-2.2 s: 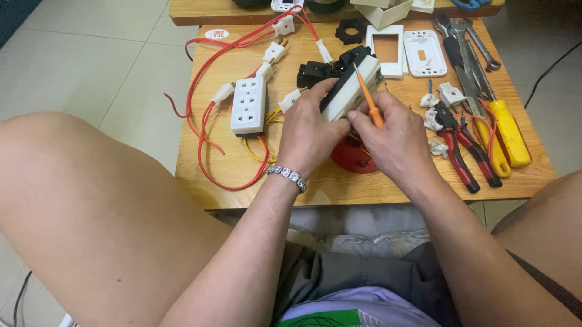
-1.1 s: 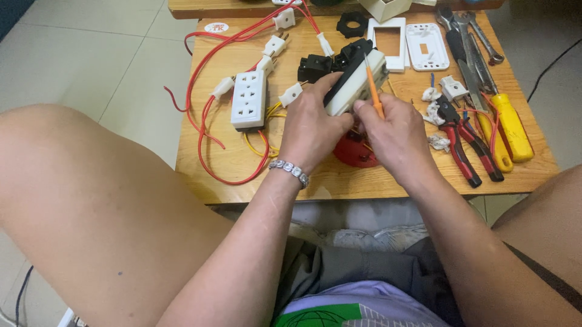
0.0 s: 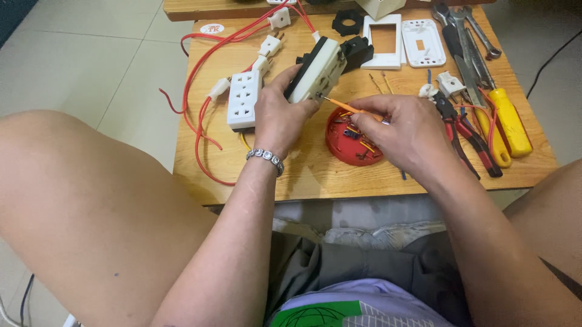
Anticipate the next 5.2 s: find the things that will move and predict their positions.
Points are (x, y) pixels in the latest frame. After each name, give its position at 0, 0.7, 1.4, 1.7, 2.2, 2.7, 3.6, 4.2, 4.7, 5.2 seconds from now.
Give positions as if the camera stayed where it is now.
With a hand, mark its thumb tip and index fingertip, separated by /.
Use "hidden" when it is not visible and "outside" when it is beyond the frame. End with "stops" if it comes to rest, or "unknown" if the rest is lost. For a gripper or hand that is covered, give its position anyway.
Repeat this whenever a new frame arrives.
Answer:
cream and black power strip with yellow cord: (316, 71) (324, 76) stops
orange tester screwdriver: (356, 111) (355, 129) (344, 125) (355, 133) (342, 121) (350, 128) (354, 130) (348, 131) (347, 123) (340, 121)
left hand: (315, 105)/(300, 65) (316, 108)/(311, 66) (314, 111)/(310, 69) (318, 111)/(314, 68) (316, 106)/(311, 62) (318, 107)/(312, 61) (320, 104)/(318, 56) (317, 111)/(314, 65) (318, 103)/(310, 57) (316, 106)/(312, 60)
right hand: (358, 118)/(350, 109) (355, 120)/(354, 128) (350, 125)/(342, 127) (355, 124)/(344, 129) (343, 130)/(338, 116) (352, 120)/(343, 115) (356, 120)/(347, 121) (343, 124)/(332, 120) (336, 138)/(339, 107) (341, 128)/(331, 109)

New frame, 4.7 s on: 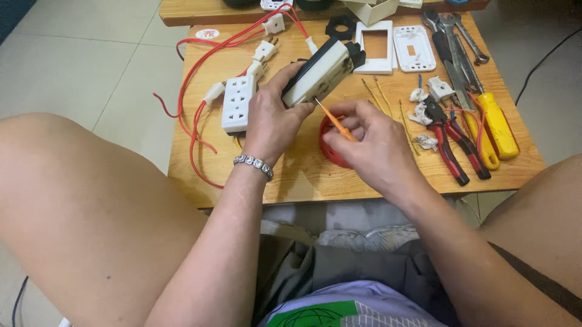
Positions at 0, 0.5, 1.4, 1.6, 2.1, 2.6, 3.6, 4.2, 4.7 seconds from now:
cream and black power strip with yellow cord: (317, 74) (318, 79) (319, 79) (317, 78) (317, 76) (329, 104) (300, 89) (302, 91) (303, 93)
orange tester screwdriver: (340, 126) (333, 124) (330, 123) (344, 133) (386, 97) (363, 113) (336, 110) (335, 111) (339, 117)
left hand: (312, 106)/(303, 62) (310, 109)/(306, 65) (310, 111)/(306, 66) (310, 111)/(305, 66) (320, 110)/(302, 72) (343, 102)/(315, 88) (311, 89)/(299, 79) (315, 96)/(297, 71) (316, 100)/(303, 76)
right hand: (329, 140)/(332, 110) (334, 130)/(325, 113) (331, 126)/(329, 116) (344, 120)/(328, 119) (350, 106)/(354, 97) (337, 102)/(340, 104) (337, 120)/(330, 100) (341, 119)/(334, 102) (343, 121)/(340, 108)

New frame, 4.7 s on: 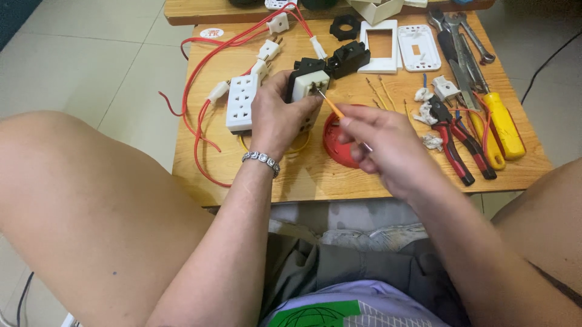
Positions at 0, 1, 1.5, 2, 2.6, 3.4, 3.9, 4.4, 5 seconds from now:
cream and black power strip with yellow cord: (306, 94) (312, 88) (315, 85) (326, 91) (322, 94) (314, 84) (316, 83) (317, 85) (322, 85)
orange tester screwdriver: (343, 118) (347, 118) (353, 119) (372, 126) (362, 123) (354, 101) (346, 96) (349, 109) (357, 113)
left hand: (320, 100)/(306, 77) (323, 101)/(312, 77) (328, 97)/(314, 70) (338, 105)/(324, 79) (336, 107)/(322, 83) (328, 91)/(317, 77) (331, 89)/(320, 79) (332, 91)/(324, 77) (336, 92)/(329, 78)
right hand: (346, 122)/(344, 108) (338, 134)/(347, 118) (341, 119)/(347, 119) (372, 120)/(361, 122) (362, 124)/(358, 128) (360, 115)/(356, 99) (358, 110)/(346, 93) (346, 115)/(341, 109) (354, 113)/(346, 105)

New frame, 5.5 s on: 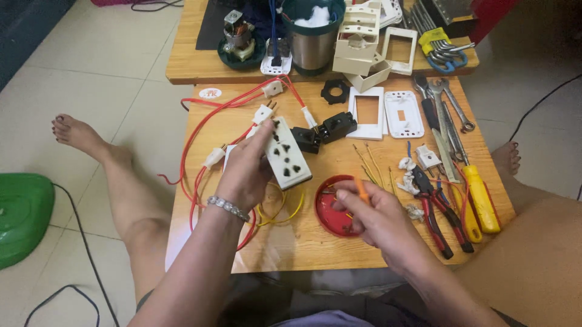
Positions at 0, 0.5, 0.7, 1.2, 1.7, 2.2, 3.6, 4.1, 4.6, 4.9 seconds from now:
cream and black power strip with yellow cord: (284, 153) (337, 144) (375, 123) (423, 124) (311, 171) (231, 124) (261, 96) stops
orange tester screwdriver: (362, 190) (372, 188) (393, 184) (431, 178) (350, 190) (376, 192) (412, 184) (422, 192) (418, 191) (427, 192)
white power strip with red cord: (230, 156) (230, 156) (230, 156) (230, 156) (230, 156) (230, 156) (236, 165) (241, 126) (239, 131) (245, 125)
long red cable with white plug: (186, 145) (186, 145) (186, 145) (186, 145) (186, 145) (186, 145) (186, 145) (186, 145) (194, 132) (228, 103)
left hand: (271, 123)/(278, 135) (319, 113)/(318, 130) (353, 190)/(347, 172) (274, 134)/(274, 136) (305, 148)/(307, 134) (228, 101)/(226, 110) (276, 189)/(246, 151) (257, 145)/(250, 116) (210, 144)/(192, 142) (246, 120)/(223, 113)
right hand: (340, 195)/(334, 188) (363, 151)/(348, 165) (397, 137)/(371, 147) (444, 136)/(399, 144) (327, 185)/(324, 193) (352, 194)/(345, 190) (389, 185)/(386, 178) (398, 193)/(397, 185) (394, 191)/(393, 184) (403, 191)/(402, 184)

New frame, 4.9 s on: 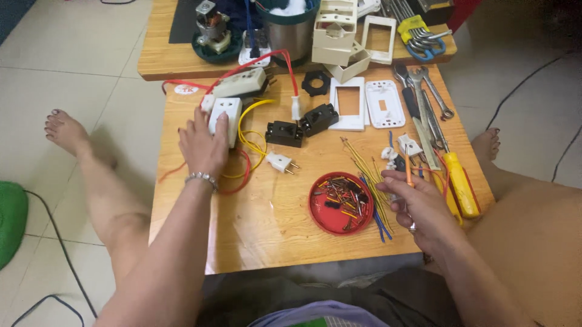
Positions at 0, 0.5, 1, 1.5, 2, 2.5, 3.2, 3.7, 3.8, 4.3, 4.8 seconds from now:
orange tester screwdriver: (409, 180) (410, 180) (409, 176) (408, 178) (372, 192) (336, 195) (351, 186) (354, 180) (333, 180) (314, 197) (377, 179)
red round dish of wire scraps: (342, 203) (342, 203) (342, 203) (342, 203) (315, 196) (278, 186) (312, 184) (316, 178) (295, 178) (265, 187) (265, 187)
long red cable with white plug: (206, 98) (193, 110) (186, 114) stops
left hand: (224, 115)/(200, 109) (226, 149)/(224, 155) (194, 157)/(187, 148) (278, 185)/(267, 171) (285, 197)/(285, 180) (255, 191)/(253, 176) (243, 187)/(229, 166) (261, 205)/(262, 202) (262, 211)/(265, 204) (234, 188)/(232, 181) (300, 142)/(285, 120)
right hand: (386, 180)/(385, 173) (386, 181)/(386, 174) (386, 181)/(387, 173) (392, 184)/(391, 181) (353, 194)/(355, 188) (323, 206)/(322, 193) (337, 198)/(343, 180) (340, 190)/(341, 177) (318, 187)/(322, 173) (298, 203)/(300, 188) (361, 183)/(359, 175)

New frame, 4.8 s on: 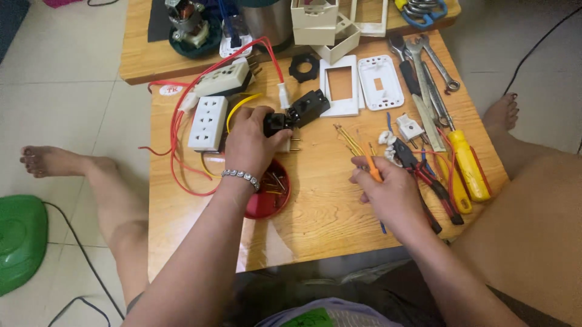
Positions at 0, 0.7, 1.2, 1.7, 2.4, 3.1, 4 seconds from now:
orange tester screwdriver: (373, 168) (406, 163) (392, 191) (367, 182) (370, 195) (373, 240) (368, 210)
black switch block: (276, 124) (332, 188) (314, 182) (314, 182) (315, 187) (312, 206) (318, 193)
short blue wires: (383, 225) (383, 225) (367, 223) (353, 204) (348, 203) (346, 196) (347, 208)
left hand: (289, 135)/(272, 113) (335, 202)/(341, 176) (317, 232)/(318, 200) (312, 223)/(303, 198) (325, 205)/(313, 162) (327, 228)/(305, 189) (306, 195)/(314, 180)
right hand: (355, 174)/(353, 164) (388, 172)/(387, 160) (376, 197)/(380, 191) (367, 192)/(376, 191) (356, 208)/(359, 197) (346, 212)/(346, 207) (357, 215)/(349, 194)

